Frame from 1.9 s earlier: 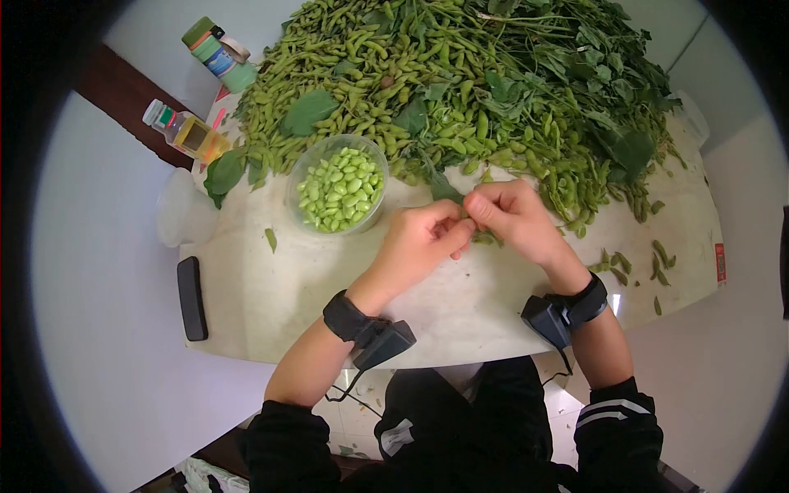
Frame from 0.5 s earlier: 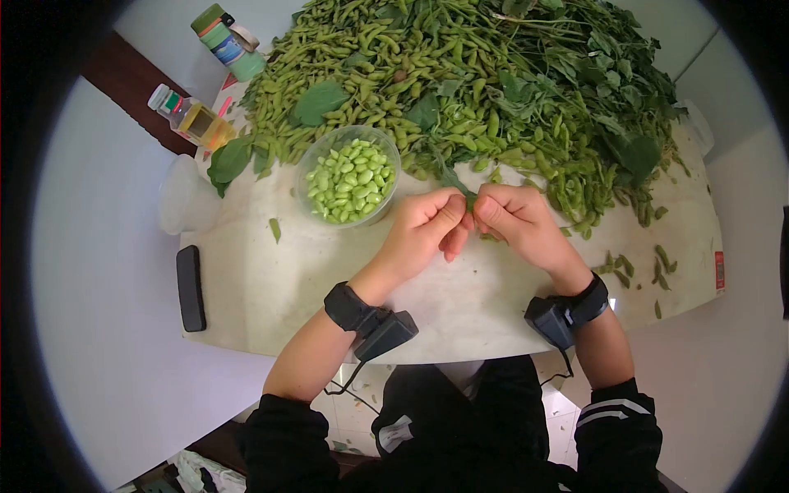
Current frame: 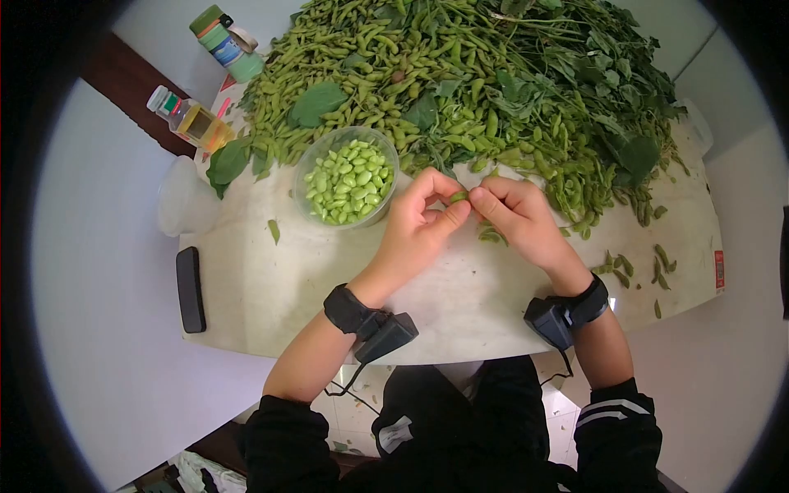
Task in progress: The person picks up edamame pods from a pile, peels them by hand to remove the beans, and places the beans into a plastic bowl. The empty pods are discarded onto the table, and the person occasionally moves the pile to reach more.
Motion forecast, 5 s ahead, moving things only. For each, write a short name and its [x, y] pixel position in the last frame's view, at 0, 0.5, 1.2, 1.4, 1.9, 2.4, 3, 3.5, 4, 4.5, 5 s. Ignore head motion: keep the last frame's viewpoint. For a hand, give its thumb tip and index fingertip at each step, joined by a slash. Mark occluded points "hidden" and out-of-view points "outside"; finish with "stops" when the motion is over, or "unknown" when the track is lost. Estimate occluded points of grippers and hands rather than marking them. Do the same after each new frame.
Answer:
green edamame pod: [459, 197] [459, 209] [471, 199] [471, 200] [470, 206] [467, 202] [460, 192] [467, 191] [481, 196] [473, 192] [471, 195]
left hand: [467, 210]/[461, 198] [470, 215]/[466, 209] [464, 199]/[465, 196] [467, 200]/[465, 194] [466, 206]/[463, 207] [462, 195]/[462, 199] [472, 200]/[459, 180] [457, 190]/[458, 178] [477, 206]/[477, 184] [469, 201]/[478, 201] [463, 196]/[472, 204]
right hand: [473, 197]/[480, 218] [468, 241]/[470, 242] [480, 214]/[485, 224] [488, 189]/[487, 203] [475, 192]/[476, 211] [477, 188]/[476, 199] [475, 189]/[480, 194] [475, 200]/[472, 187] [488, 182]/[487, 189] [485, 185]/[481, 183] [481, 199]/[476, 186]

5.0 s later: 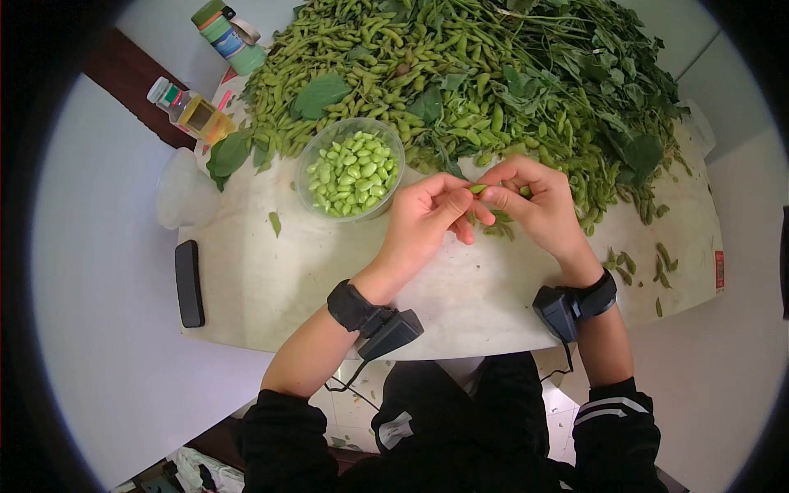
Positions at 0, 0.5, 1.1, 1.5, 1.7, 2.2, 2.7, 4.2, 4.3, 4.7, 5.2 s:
green edamame pod: [477, 189] [477, 191] [473, 208] [472, 205] [471, 204] [469, 201] [473, 201] [476, 192] [476, 192] [478, 195] [476, 185]
left hand: [470, 190]/[478, 198] [465, 182]/[479, 207] [465, 203]/[467, 220] [463, 210]/[465, 222] [462, 211]/[465, 221] [465, 192]/[466, 214] [469, 201]/[467, 215] [472, 199]/[478, 204] [473, 200]/[479, 205] [471, 202]/[480, 204] [474, 195]/[473, 203]
right hand: [487, 193]/[482, 180] [488, 193]/[488, 183] [494, 207]/[489, 205] [489, 212]/[487, 210] [492, 212]/[487, 210] [480, 208]/[491, 203] [480, 197]/[490, 208] [486, 183]/[487, 187] [486, 183]/[488, 187] [484, 183]/[484, 188] [493, 176]/[495, 181]

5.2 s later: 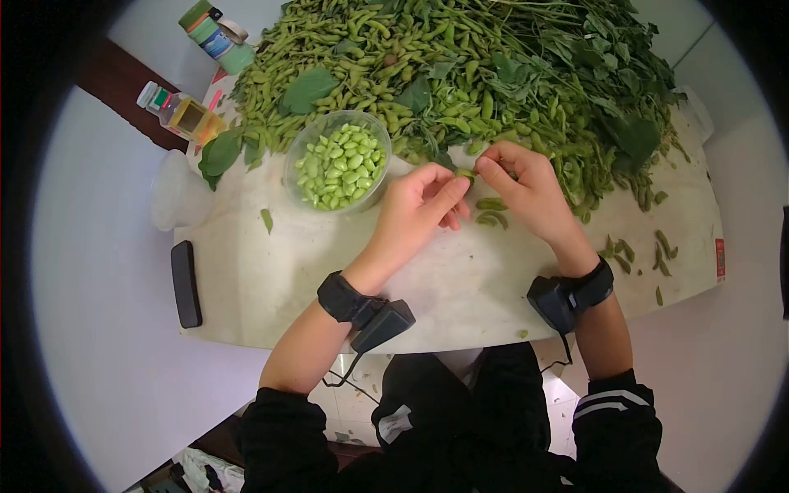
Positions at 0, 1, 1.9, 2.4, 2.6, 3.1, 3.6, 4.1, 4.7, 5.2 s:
long leafy soybean stem: hidden [517, 1] [517, 1] [517, 1] [517, 1] [517, 1] [517, 1] [512, 0] outside [533, 8]
left hand: [463, 183]/[463, 192] [455, 190]/[461, 187] stops
right hand: [483, 164]/[485, 169] [489, 236]/[513, 230] [508, 225]/[524, 221] [299, 141]/[328, 145] [280, 160]/[304, 148] [380, 41]/[380, 47] [422, 36]/[441, 15] [468, 17]/[471, 7] outside [583, 11]/[586, 13]

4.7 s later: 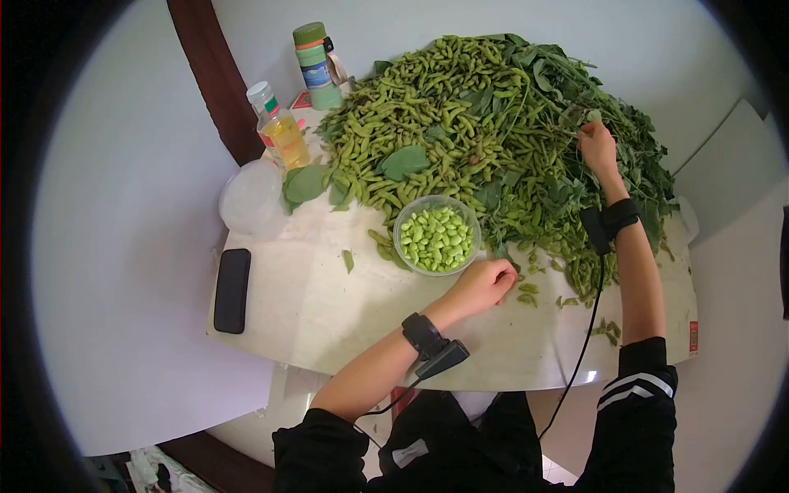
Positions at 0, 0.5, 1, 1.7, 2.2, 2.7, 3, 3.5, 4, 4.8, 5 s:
long leafy soybean stem: [570, 126] [580, 137] stops
cluster of edamame pods: hidden hidden hidden hidden [478, 152] [521, 149] [551, 224] [529, 305] [509, 327] stops
green edamame pod: hidden hidden hidden hidden hidden hidden hidden hidden [526, 291] [534, 273] [534, 272]
left hand: [512, 277]/[512, 283] [512, 278]/[512, 283] [513, 279]/[513, 283] [513, 280]/[513, 283] [510, 281]/[512, 284] [515, 274]/[514, 280] [513, 270]/[519, 270] [503, 249]/[511, 271] [514, 261]/[514, 275] [511, 270]/[517, 260] [528, 283]/[532, 259]
right hand: [581, 133]/[585, 129] [616, 148]/[618, 147] [601, 159]/[611, 155] [485, 167]/[470, 142] [486, 164]/[478, 150] [519, 155]/[519, 141] [552, 234]/[551, 215] [542, 314]/[531, 295] [553, 259]/[531, 266] [544, 279]/[543, 272] [545, 273]/[545, 273]

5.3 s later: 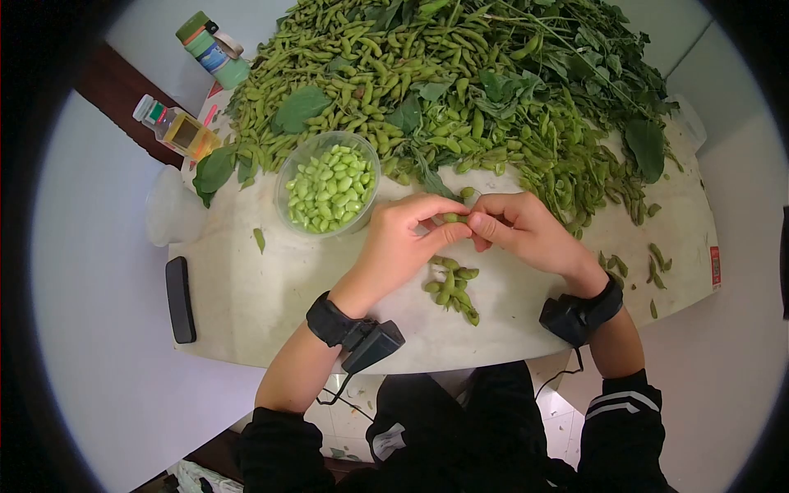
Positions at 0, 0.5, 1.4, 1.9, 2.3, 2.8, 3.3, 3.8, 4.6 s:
green edamame pod: [455, 218] [467, 220] [470, 182] [457, 217] [459, 214] [462, 221] [466, 200] [439, 198] [465, 219]
left hand: [464, 231]/[461, 209] [457, 222]/[466, 206] [387, 218]/[420, 133] [457, 220]/[463, 209] [454, 215]/[465, 201] [451, 220]/[458, 216] [455, 211]/[461, 206] [443, 204]/[440, 203] [460, 223]/[458, 219]
right hand: [471, 224]/[474, 234] [474, 231]/[473, 239] [481, 199]/[473, 219] [472, 232]/[470, 244] [472, 227]/[468, 241] [470, 230]/[469, 245] [476, 205]/[476, 223] [466, 263]/[475, 268] [478, 203]/[479, 222]

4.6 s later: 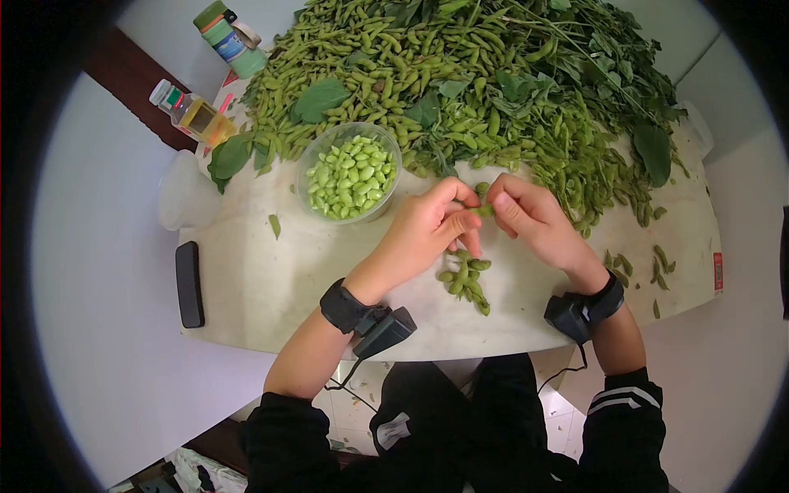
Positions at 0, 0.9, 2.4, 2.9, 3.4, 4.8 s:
right hand: [495, 197]/[494, 215] [492, 191]/[493, 213] [498, 197]/[495, 223] [503, 197]/[498, 193] [501, 204]/[494, 197] [504, 205]/[498, 200]

